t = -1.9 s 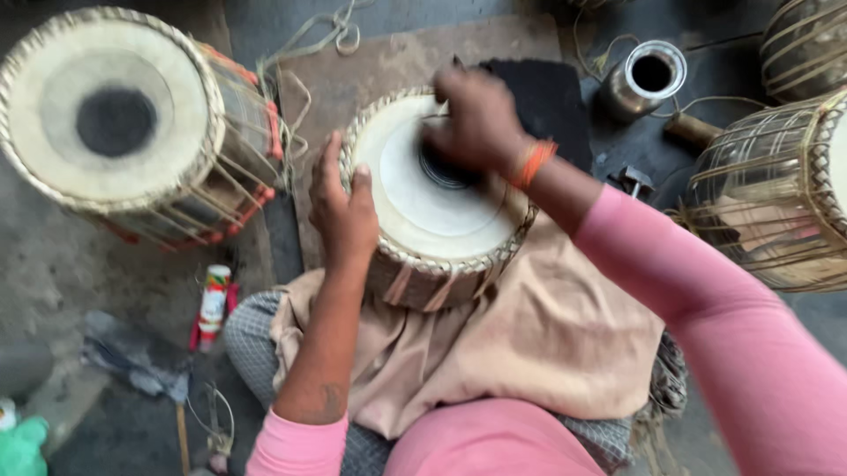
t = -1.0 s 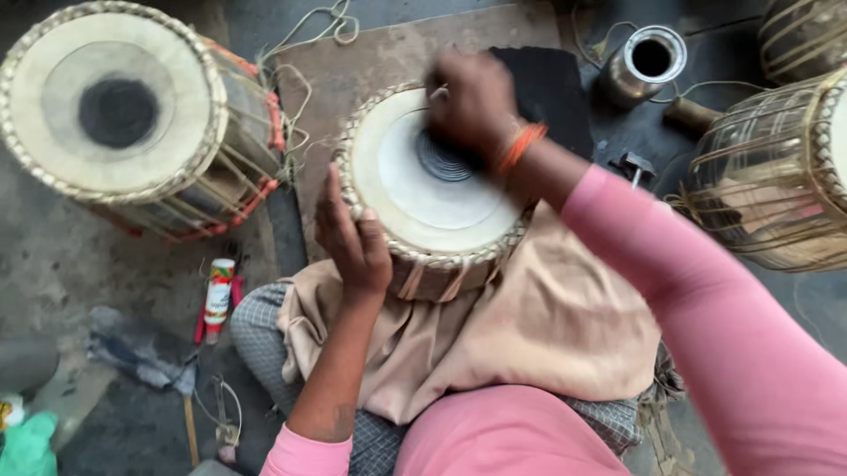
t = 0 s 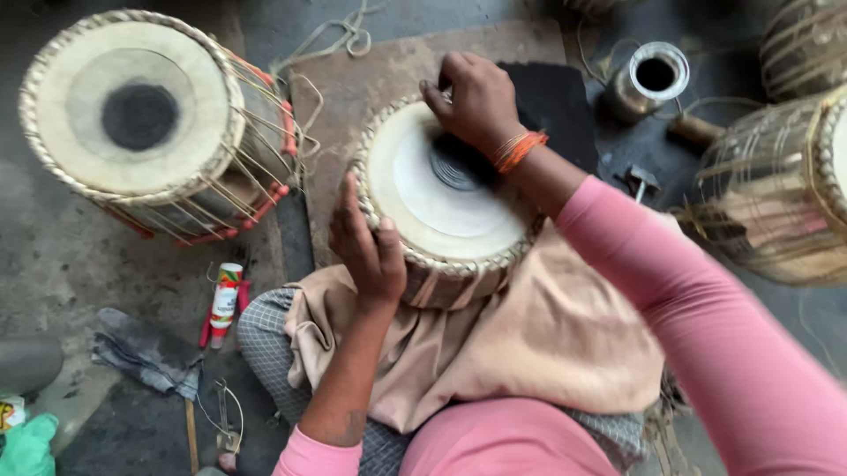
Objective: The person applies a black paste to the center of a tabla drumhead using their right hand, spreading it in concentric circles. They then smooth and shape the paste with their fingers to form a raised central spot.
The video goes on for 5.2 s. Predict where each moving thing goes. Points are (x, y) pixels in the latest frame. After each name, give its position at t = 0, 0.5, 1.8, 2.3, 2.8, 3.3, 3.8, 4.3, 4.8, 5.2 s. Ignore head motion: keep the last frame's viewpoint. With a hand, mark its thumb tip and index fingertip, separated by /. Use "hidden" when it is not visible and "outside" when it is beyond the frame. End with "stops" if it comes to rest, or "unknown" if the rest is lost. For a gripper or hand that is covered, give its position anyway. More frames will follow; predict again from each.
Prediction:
small smooth polishing stone: (447, 95) (385, 198) (381, 188) (440, 89) (383, 185) (434, 91) (390, 191) (450, 99) (410, 204) (402, 183)
right hand: (424, 117)/(428, 105) (416, 147)/(417, 125) (400, 173)/(408, 150) (410, 113)/(417, 97) (397, 163)/(392, 137) (414, 128)/(417, 103) (408, 177)/(404, 140) (421, 126)/(432, 102) (427, 150)/(425, 127) (407, 139)/(408, 132)

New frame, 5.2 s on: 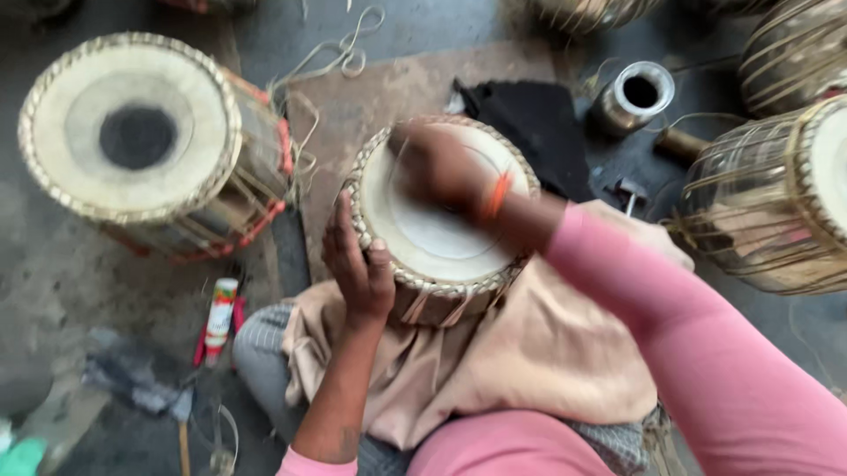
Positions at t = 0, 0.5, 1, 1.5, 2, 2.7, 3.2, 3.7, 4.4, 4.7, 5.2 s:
small wooden tabla drum with braided rim: (443, 217) (440, 214) (433, 217) (437, 216) (437, 214) (438, 215) (443, 213) (422, 227) (404, 231) (401, 229) (391, 218)
small smooth polishing stone: (397, 198) (388, 174) hidden hidden hidden (438, 127) (407, 194) (413, 132) hidden hidden hidden
left hand: (380, 242)/(346, 195) (375, 237)/(339, 192) (367, 246)/(334, 201) (374, 241)/(337, 197) (374, 234)/(338, 193) (380, 238)/(342, 197) (378, 237)/(344, 194) (363, 256)/(330, 218) (414, 203)/(407, 188) (415, 183)/(429, 172) (399, 152)/(395, 144)
right hand: (402, 154)/(403, 149) (398, 186)/(392, 158) (401, 173)/(407, 142) (400, 202)/(404, 178) (390, 168)/(403, 147) (423, 137)/(431, 120) (410, 210)/(405, 176) (400, 138)/(406, 112) (433, 192)/(446, 146) (466, 226)/(475, 182) (458, 198)/(450, 162)

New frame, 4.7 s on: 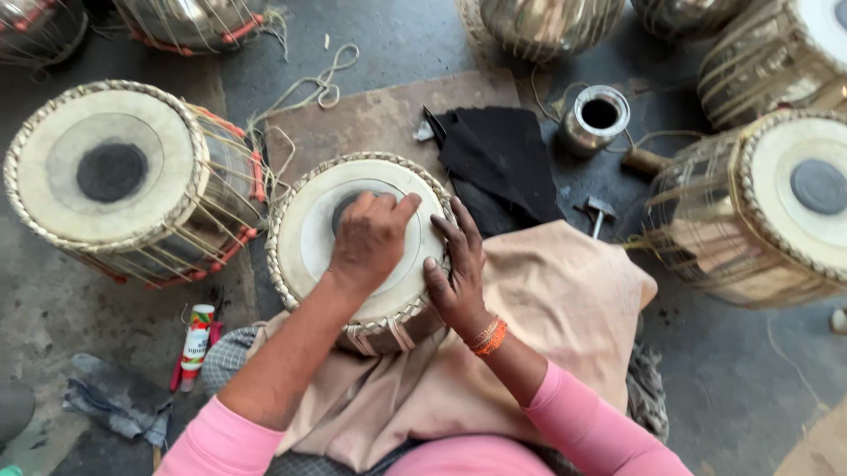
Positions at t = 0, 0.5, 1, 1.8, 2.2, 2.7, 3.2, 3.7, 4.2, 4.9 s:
small wooden tabla drum with braided rim: (364, 251) (356, 241) (360, 244) (364, 249) (363, 247) (376, 248) (375, 250) (385, 240) (390, 244) (375, 244)
left hand: (383, 207)/(396, 196) (371, 178)/(368, 171) (405, 186)/(407, 183) (393, 131)/(384, 132) (389, 129)/(379, 128) (357, 178)/(349, 180) (407, 220)/(402, 217) (388, 184)/(386, 179) (383, 152)/(379, 156) (416, 218)/(413, 202)
right hand: (425, 246)/(435, 204) (418, 220)/(413, 186) (434, 223)/(431, 177) (441, 232)/(445, 176) (444, 232)/(447, 176) (449, 233)/(452, 180) (463, 235)/(462, 183) (468, 226)/(466, 176) (480, 230)/(478, 178) (461, 222)/(458, 176)

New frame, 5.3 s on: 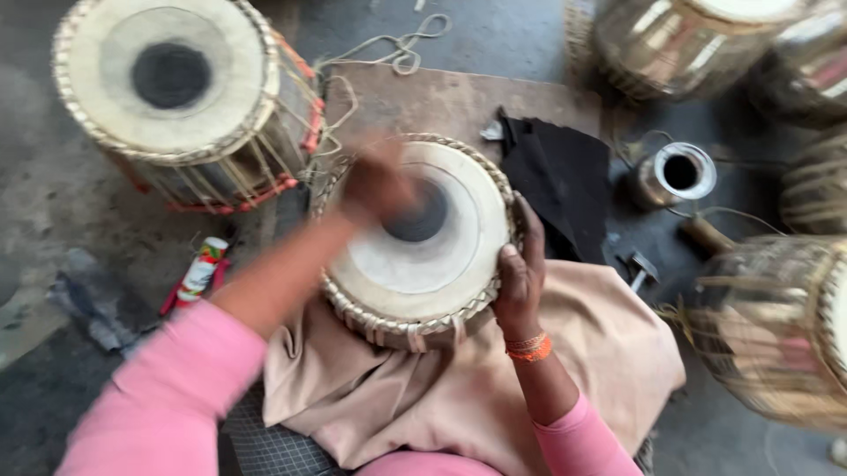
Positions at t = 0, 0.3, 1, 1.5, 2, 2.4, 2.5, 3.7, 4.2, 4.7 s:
small wooden tabla drum with braided rim: (416, 241) (423, 246) (415, 252) (467, 246) (465, 245) (471, 244) (478, 242) stops
small smooth polishing stone: hidden hidden (447, 211) (456, 174) (508, 148) (498, 149) (450, 203) (485, 164) (530, 136) (502, 183)
left hand: (427, 167)/(422, 150) (450, 167)/(445, 149) (387, 211)/(352, 167) (405, 224)/(383, 182) (415, 224)/(396, 182) (423, 224)/(403, 175) (428, 226)/(409, 175) (455, 215)/(434, 162) (455, 216)/(432, 165) (444, 217)/(422, 167)
right hand: (509, 242)/(521, 195) (512, 259)/(524, 210) (439, 230)/(451, 211) (460, 185)/(456, 170) (460, 190)/(470, 163) (469, 169)/(479, 151) (460, 180)/(461, 156) (478, 153)/(488, 137) (493, 134)/(508, 131) (500, 162)/(507, 152)

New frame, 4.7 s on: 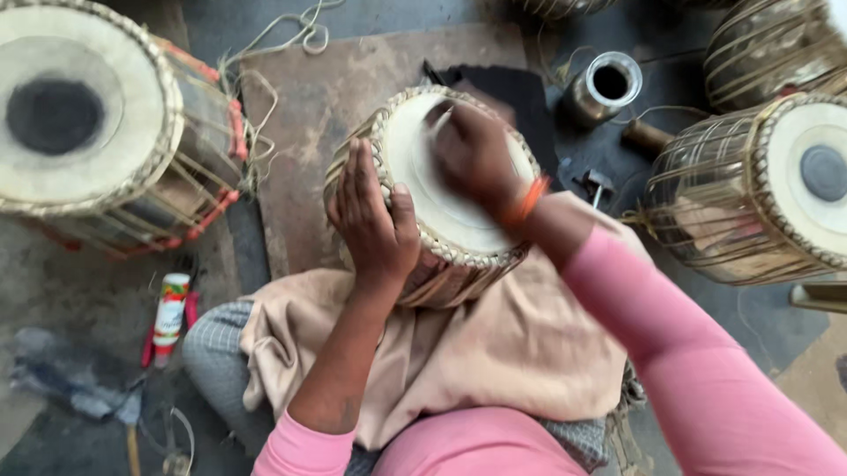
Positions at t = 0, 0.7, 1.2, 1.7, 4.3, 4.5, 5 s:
small wooden tabla drum with braided rim: (439, 196) (438, 199) (441, 196) (438, 199) (415, 211) (408, 212) (424, 204)
small smooth polishing stone: (446, 136) (469, 85) (409, 140) (459, 68) (378, 215) (401, 131) (417, 123)
left hand: (399, 185)/(363, 142) (400, 190)/(362, 146) (404, 188)/(363, 144) (403, 188)/(365, 144) outside (356, 294)/(326, 248) (388, 240)/(345, 198)
right hand: (438, 116)/(443, 104) (435, 91)/(449, 92) (413, 121)/(406, 99) (424, 73)/(428, 77) (385, 175)/(385, 160) (387, 143)/(389, 124) (405, 139)/(407, 106)

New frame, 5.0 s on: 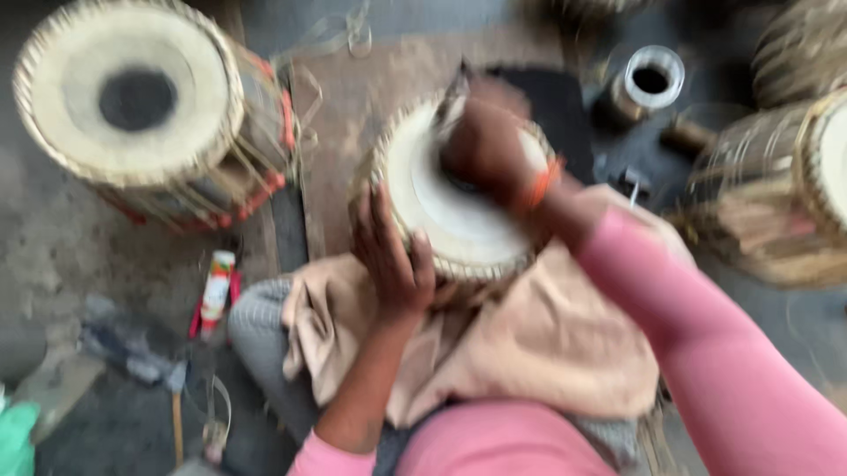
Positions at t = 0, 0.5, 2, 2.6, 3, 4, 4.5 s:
small wooden tabla drum with braided rim: (457, 198) (453, 199) (413, 229) (426, 254) (409, 220) (412, 206) (410, 211)
small smooth polishing stone: (454, 116) (405, 198) (366, 210) hidden hidden hidden hidden
left hand: (422, 227)/(382, 185) (410, 234)/(370, 190) (373, 161)/(365, 146) (438, 166)/(418, 142) (444, 129)/(428, 107) (473, 158)/(464, 137) (440, 104)/(424, 85)
right hand: (441, 132)/(445, 100) (421, 188)/(414, 155) (510, 210)/(505, 180) (525, 213)/(511, 190) (509, 194)/(498, 163) (513, 178)/(508, 139) (511, 182)/(507, 143)

